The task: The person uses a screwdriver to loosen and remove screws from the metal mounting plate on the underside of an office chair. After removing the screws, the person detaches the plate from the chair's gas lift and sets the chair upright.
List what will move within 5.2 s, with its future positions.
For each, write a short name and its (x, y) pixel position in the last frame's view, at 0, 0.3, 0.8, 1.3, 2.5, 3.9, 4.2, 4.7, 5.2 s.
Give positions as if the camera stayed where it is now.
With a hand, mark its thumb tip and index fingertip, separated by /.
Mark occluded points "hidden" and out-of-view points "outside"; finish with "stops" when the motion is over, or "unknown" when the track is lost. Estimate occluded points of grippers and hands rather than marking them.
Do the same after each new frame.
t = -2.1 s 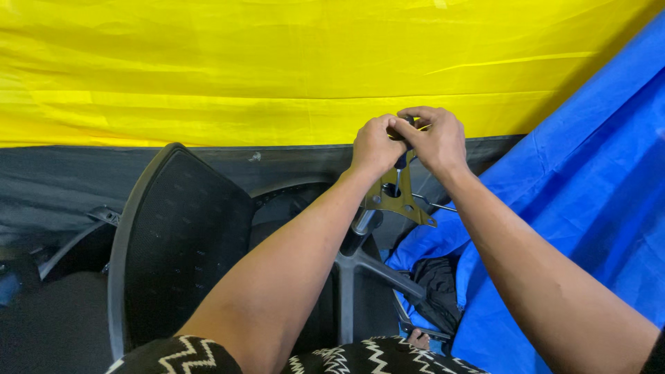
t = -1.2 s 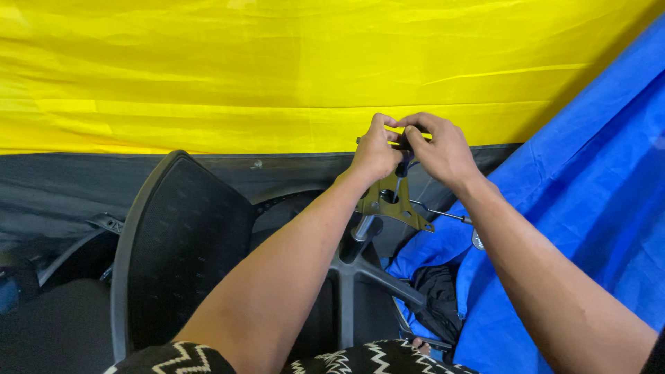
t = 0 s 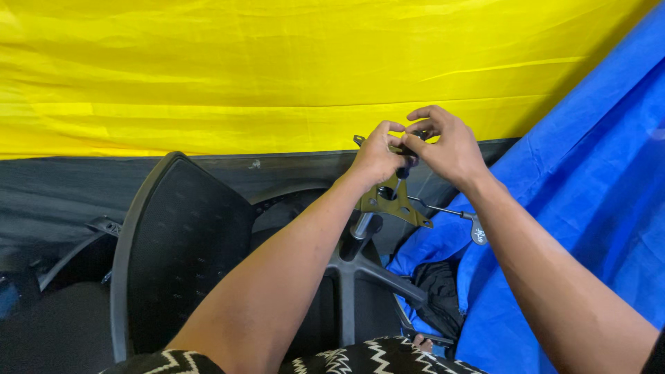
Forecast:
black-handled screwdriver: (403, 168) (397, 163) (401, 166) (402, 164) (386, 175) (289, 252) (298, 253) (299, 277) (301, 306)
chair base with gas lift and mounting plate: (356, 235) (356, 235) (356, 235) (356, 235) (356, 235) (340, 208) (336, 206) (331, 207) (328, 205)
left hand: (413, 162)/(401, 132) (414, 164)/(405, 140) (411, 155)/(399, 136) (411, 157)/(395, 140) (391, 174)/(380, 173) (287, 236)/(292, 237) (301, 237)/(302, 240) (299, 261)/(301, 268) (307, 290)/(309, 296)
right hand: (406, 140)/(414, 122) (399, 143)/(415, 131) (403, 135)/(409, 125) (409, 138)/(411, 121) (370, 163)/(397, 158) (355, 188)/(374, 193) (345, 194)/(366, 176) (356, 193)/(354, 153) (356, 185)/(355, 148)

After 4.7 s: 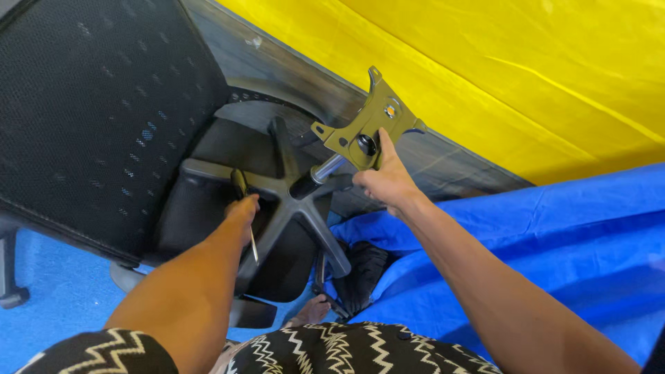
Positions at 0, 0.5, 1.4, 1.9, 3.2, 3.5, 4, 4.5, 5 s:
black-handled screwdriver: (247, 214) (234, 241) (263, 228) (253, 208) (197, 164) (162, 112) (192, 151) (215, 127) (229, 201)
chair base with gas lift and mounting plate: (316, 177) (315, 173) (328, 169) (344, 166) (350, 154) (327, 142) (323, 170) (323, 161) (320, 151)
left hand: (257, 198)/(255, 206) (249, 230)/(249, 235) (271, 217)/(273, 223) (260, 193)/(256, 204) (223, 164)/(206, 168) (179, 116)/(172, 119) (206, 150)/(192, 142) (222, 131)/(217, 120) (237, 210)/(241, 207)
right hand: (355, 180)/(384, 129) (362, 171)/(390, 123) (388, 172)/(416, 121) (436, 170)/(439, 136) (503, 184)/(493, 194) (453, 198)/(462, 190) (435, 207)/(441, 199) (432, 192)/(435, 185) (426, 182)/(429, 178)

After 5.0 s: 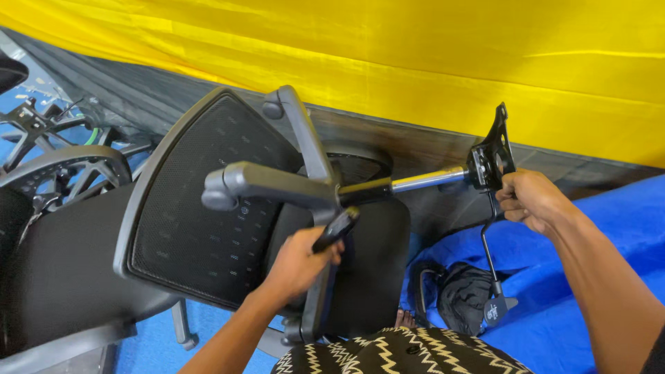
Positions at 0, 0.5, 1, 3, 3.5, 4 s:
black-handled screwdriver: (324, 239) (284, 207) (251, 183) hidden hidden hidden
chair base with gas lift and mounting plate: (391, 187) (389, 183) (387, 185) (391, 173) (390, 142) (405, 160)
left hand: (332, 245)/(334, 243) (310, 197)/(297, 194) (226, 166)/(240, 161) unknown
right hand: (504, 188)/(505, 183) (499, 182)/(501, 176) (497, 185)/(502, 182) (448, 224)/(449, 242) (428, 239)/(423, 243) (416, 244)/(411, 247)

